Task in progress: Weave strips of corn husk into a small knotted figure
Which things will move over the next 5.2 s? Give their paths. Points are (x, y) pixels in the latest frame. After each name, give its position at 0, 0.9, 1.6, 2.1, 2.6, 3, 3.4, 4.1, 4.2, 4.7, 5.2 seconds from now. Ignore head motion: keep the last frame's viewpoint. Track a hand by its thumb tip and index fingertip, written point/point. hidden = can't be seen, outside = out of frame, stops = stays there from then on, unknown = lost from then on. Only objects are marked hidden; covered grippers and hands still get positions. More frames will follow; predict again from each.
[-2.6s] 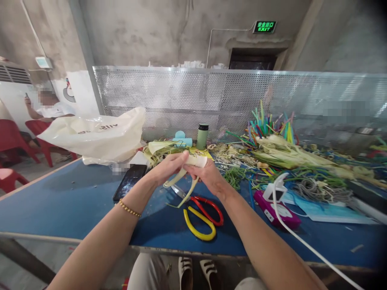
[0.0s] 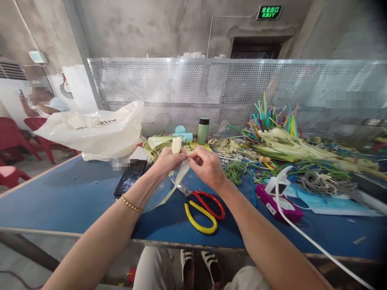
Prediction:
pale corn husk piece: (180, 156) (174, 158) (147, 146) (148, 143) (163, 148) (170, 147) (180, 153) (189, 158) stops
narrow corn husk strip: hidden hidden (168, 206) (186, 174) (217, 152) (209, 154) hidden hidden hidden hidden hidden
left hand: (189, 156)/(186, 158) (185, 150)/(175, 153) (155, 139)/(150, 141) (155, 138)/(146, 140) (171, 144)/(163, 147) (179, 148)/(172, 152) (191, 153)/(183, 158) (199, 163)/(189, 170) (200, 165)/(190, 171) (199, 167)/(193, 172) (198, 166)/(194, 172)
right hand: (192, 158)/(191, 161) (187, 158)/(184, 160) (180, 247)/(181, 248) (210, 147)/(207, 148) (226, 148)/(227, 146) (217, 151)/(216, 150) (193, 147)/(191, 153) (194, 149)/(193, 151) (193, 149)/(194, 151) (193, 149)/(193, 148) (192, 150)/(189, 147)

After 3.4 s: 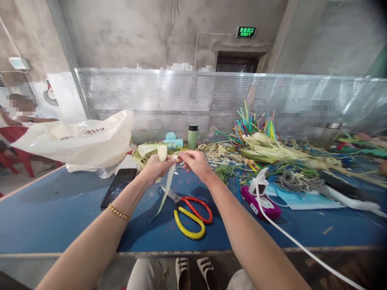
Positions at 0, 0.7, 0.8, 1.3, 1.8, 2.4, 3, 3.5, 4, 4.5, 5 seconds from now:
pale corn husk piece: (169, 160) (177, 164) (178, 165) stops
left hand: (179, 159)/(171, 165) (186, 169)/(178, 176) (187, 171)/(178, 177) (186, 172)/(181, 178) (186, 172)/(182, 177) (185, 171)/(184, 177) (177, 154)/(181, 163) (182, 161)/(187, 170) (181, 160)/(188, 167) (174, 153)/(176, 152) (180, 159)/(179, 163)
right hand: (181, 153)/(180, 160) (180, 155)/(181, 157) (180, 155)/(182, 157) (180, 156)/(181, 155) (179, 156)/(177, 154) (178, 157)/(178, 156) (182, 155)/(185, 156) (182, 154)/(184, 157) (183, 156)/(185, 157) stops

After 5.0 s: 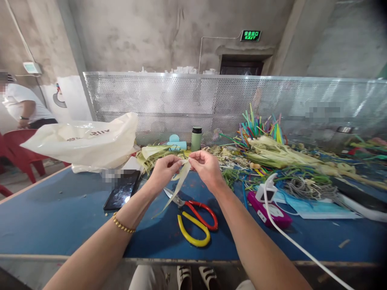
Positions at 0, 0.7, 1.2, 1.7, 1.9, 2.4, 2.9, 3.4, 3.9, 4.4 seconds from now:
pale corn husk piece: (183, 170) (183, 163) (182, 163) (183, 162) (183, 164) (177, 175) (169, 158) (172, 158) (174, 159) (154, 151)
left hand: (184, 162)/(183, 167) (187, 161)/(180, 166) (184, 161)/(179, 165) (184, 163)/(179, 165) (187, 163)/(182, 164) (190, 169)/(189, 179) (170, 147)/(176, 151) (169, 147)/(177, 149) (174, 149)/(180, 151) (147, 137)/(153, 140)
right hand: (189, 159)/(190, 158) (185, 160)/(188, 158) (184, 159)/(187, 158) (186, 160)/(186, 158) (186, 161)/(187, 158) (186, 163)/(185, 161) (179, 158)/(176, 162) (180, 173)/(172, 169) (171, 172)/(168, 170) (185, 167)/(180, 169)

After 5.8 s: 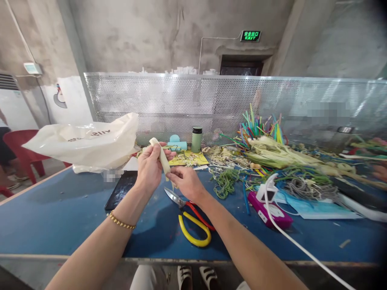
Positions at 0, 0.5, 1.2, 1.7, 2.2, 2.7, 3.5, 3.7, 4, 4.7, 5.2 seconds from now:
pale corn husk piece: (163, 157) (158, 158) (163, 161) (186, 174) (168, 189) (175, 174) (179, 174) (185, 169) (175, 180) (170, 189) (166, 168)
left hand: (160, 143)/(164, 144) (155, 141)/(159, 143) (156, 152)/(159, 150) (194, 173)/(190, 182) (189, 180)/(186, 190) (188, 170)/(185, 179) (192, 167)/(192, 176) (191, 165)/(189, 174) (191, 170)/(188, 181) (190, 175)/(190, 178) (176, 157)/(176, 158)
right hand: (167, 175)/(166, 179) (164, 176)/(162, 186) (174, 172)/(175, 183) (189, 184)/(186, 190) (184, 182)/(188, 191) (197, 157)/(201, 169) (189, 160)/(192, 167) (189, 160)/(193, 167) (186, 163)/(191, 168) (184, 164)/(188, 170) (213, 144)/(212, 150)

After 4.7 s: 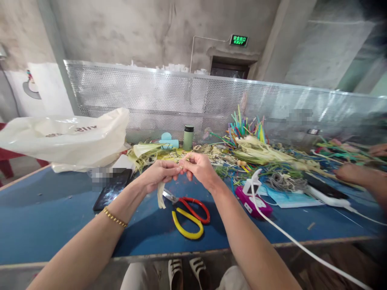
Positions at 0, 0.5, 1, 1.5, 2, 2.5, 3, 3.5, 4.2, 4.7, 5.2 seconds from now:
pale corn husk piece: (163, 185) (159, 165) (161, 166) (162, 166) (163, 169) (174, 166) (181, 163) (162, 154) (167, 170) (164, 177) (164, 180)
thin green twine strand: hidden hidden (206, 171) (208, 160) (210, 158) (199, 159) (204, 149) (192, 153) (195, 157) (183, 167) (181, 168)
left hand: (183, 171)/(183, 175) (169, 154)/(170, 155) (170, 155)/(171, 156) (171, 156)/(172, 157) (173, 157)/(173, 159) (185, 156)/(185, 157) (190, 154)/(193, 156) (174, 154)/(173, 156) (180, 159)/(179, 161) (182, 166)/(179, 170) (178, 169)/(178, 174)
right hand: (177, 161)/(181, 166) (204, 142)/(204, 148) (203, 169)/(204, 167) (210, 145)/(208, 146) (213, 142)/(211, 143) (195, 158)/(195, 161) (207, 149)/(205, 151) (209, 155)/(207, 158) (201, 159)/(199, 162) (181, 170)/(179, 170) (184, 168)/(181, 170)

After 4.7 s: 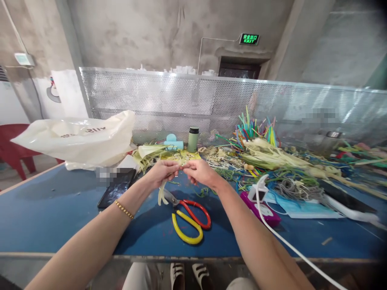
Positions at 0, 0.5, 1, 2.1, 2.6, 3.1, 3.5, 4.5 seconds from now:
pale corn husk piece: (166, 179) (166, 181) (163, 186) (163, 182) (175, 175) (171, 168) (166, 183) (178, 171)
thin green twine strand: (186, 169) (183, 170) (184, 172) (177, 171) (189, 172) (175, 172) (189, 176) (184, 175)
left hand: (184, 168)/(181, 172) (180, 171)/(180, 176) (176, 177)/(179, 183) (173, 163)/(172, 166) (185, 175)/(184, 177) (170, 163)/(171, 166) (182, 178)/(182, 181) (175, 178)/(177, 182)
right hand: (184, 172)/(182, 172) (187, 170)/(183, 172) (187, 168)/(186, 170) (180, 171)/(178, 175) (183, 168)/(185, 171) (178, 172)/(178, 179) (183, 167)/(184, 169) (181, 165)/(181, 168)

